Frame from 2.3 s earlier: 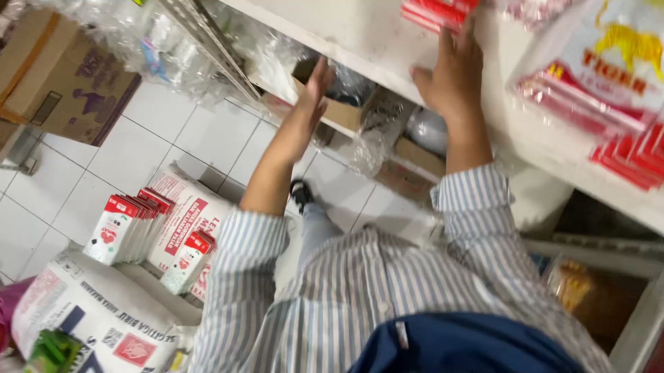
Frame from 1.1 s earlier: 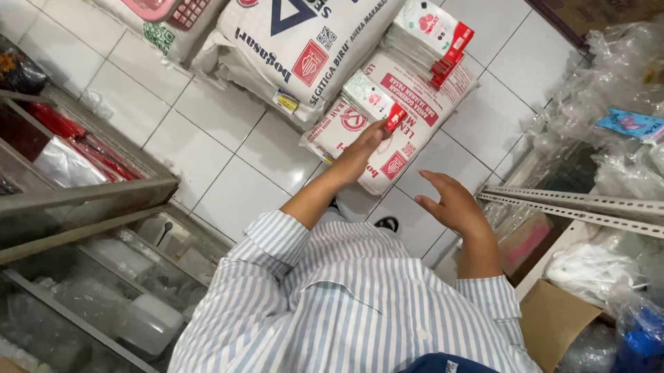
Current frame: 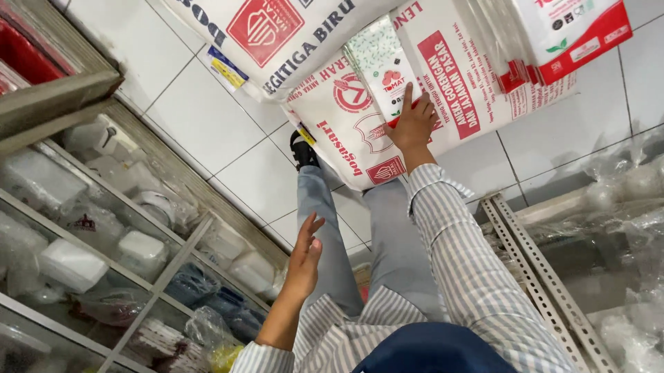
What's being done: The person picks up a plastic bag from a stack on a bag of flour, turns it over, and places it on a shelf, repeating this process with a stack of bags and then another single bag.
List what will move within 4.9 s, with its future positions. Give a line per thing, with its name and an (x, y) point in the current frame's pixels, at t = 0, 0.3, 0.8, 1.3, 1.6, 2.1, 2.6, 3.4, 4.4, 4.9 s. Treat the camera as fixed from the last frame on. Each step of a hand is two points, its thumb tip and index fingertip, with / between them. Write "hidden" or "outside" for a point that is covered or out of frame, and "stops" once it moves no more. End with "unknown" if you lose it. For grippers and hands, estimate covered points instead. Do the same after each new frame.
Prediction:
white and red Tomat plastic bag pack: (388, 70) (396, 88) (374, 225) outside outside outside outside outside outside outside
left hand: (318, 239)/(313, 213) (324, 241)/(326, 218) (335, 251)/(360, 222) outside outside outside outside outside outside outside
right hand: (384, 130)/(412, 83) (401, 137)/(418, 101) (404, 288)/(396, 255) outside outside outside outside outside outside outside

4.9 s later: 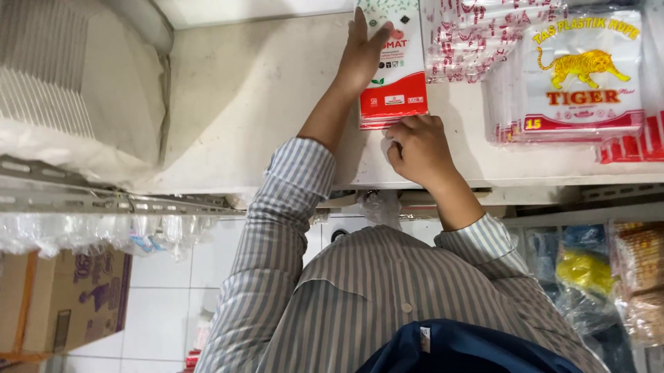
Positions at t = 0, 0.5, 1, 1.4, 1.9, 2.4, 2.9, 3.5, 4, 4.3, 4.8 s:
white and red Tomat plastic bag pack: (392, 44) (366, 118) stops
left hand: (388, 23)/(364, 3) (338, 214)/(299, 173) (266, 364)/(234, 338) outside outside outside outside outside outside outside outside
right hand: (394, 145)/(390, 138) (355, 248)/(347, 249) (306, 351)/(294, 353) outside outside outside outside outside outside outside outside

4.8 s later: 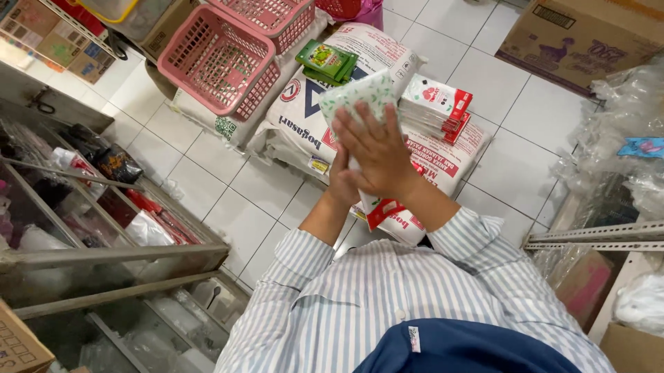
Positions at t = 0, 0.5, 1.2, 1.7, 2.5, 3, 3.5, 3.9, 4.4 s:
white and red Tomat plastic bag pack: (371, 145) (365, 129) (428, 147) (528, 185) outside outside outside outside hidden
left hand: (336, 142)/(356, 117) (356, 130)/(382, 118) (405, 105)/(384, 55) (463, 122)/(457, 72) outside outside outside outside (525, 264)/(527, 266)
right hand: (338, 170)/(338, 120) (358, 167)/(375, 99) (463, 150)/(419, 111) (571, 207)/(519, 137) outside outside outside outside (522, 338)/(517, 328)

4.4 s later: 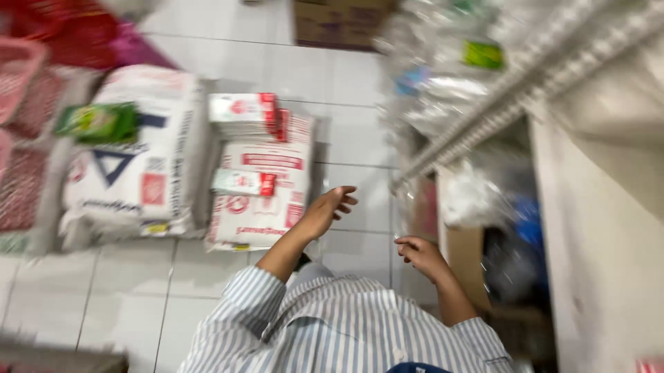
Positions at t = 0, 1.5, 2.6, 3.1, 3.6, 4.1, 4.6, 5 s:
white and red Tomat plastic bag pack: (244, 183) (218, 149) (107, 157) (76, 165) (77, 163) (70, 123) (82, 168) (68, 137)
left hand: (339, 186)/(354, 187) (243, 186)/(242, 191) (93, 177)/(117, 150) (61, 188)/(83, 149) (78, 179)/(106, 146) (175, 153)/(128, 116) (37, 153)/outside (19, 157)/outside
right hand: (401, 249)/(396, 243) (239, 170)/(231, 147) (170, 178)/(137, 154) (115, 163)/(90, 120) (95, 166)/(68, 108) (100, 105)/(66, 111) (107, 140)/(82, 155) (84, 109)/(43, 121)

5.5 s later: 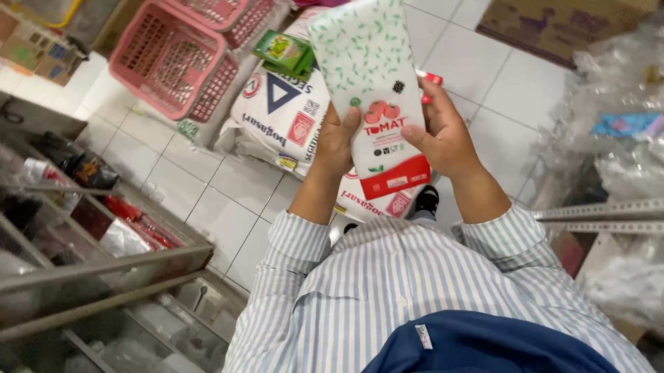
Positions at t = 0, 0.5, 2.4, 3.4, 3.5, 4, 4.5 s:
white and red Tomat plastic bag pack: (376, 98) (512, 126) hidden hidden hidden hidden hidden
white and red Tomat plastic bag pack: hidden hidden (362, 148) (362, 148) (362, 148) (360, 114) (355, 120)
left hand: (355, 108)/(359, 81) (470, 137)/(466, 96) (609, 342)/(640, 343) (367, 171)/(363, 164) (362, 175)/(358, 168) (347, 179)/(344, 176) (348, 174)/(347, 172)
right hand: (406, 129)/(412, 82) (490, 182)/(491, 163) unknown

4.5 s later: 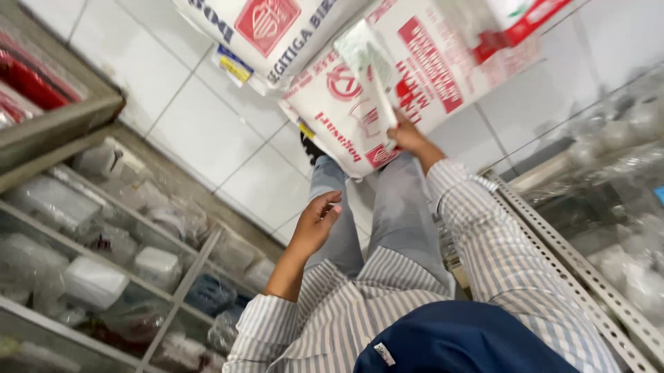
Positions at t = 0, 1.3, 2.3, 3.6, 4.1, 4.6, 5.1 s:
white and red Tomat plastic bag pack: (376, 88) outside outside outside outside outside outside
left hand: (338, 209)/(338, 194) outside outside outside outside outside outside
right hand: (389, 134)/(387, 106) outside outside outside outside outside outside

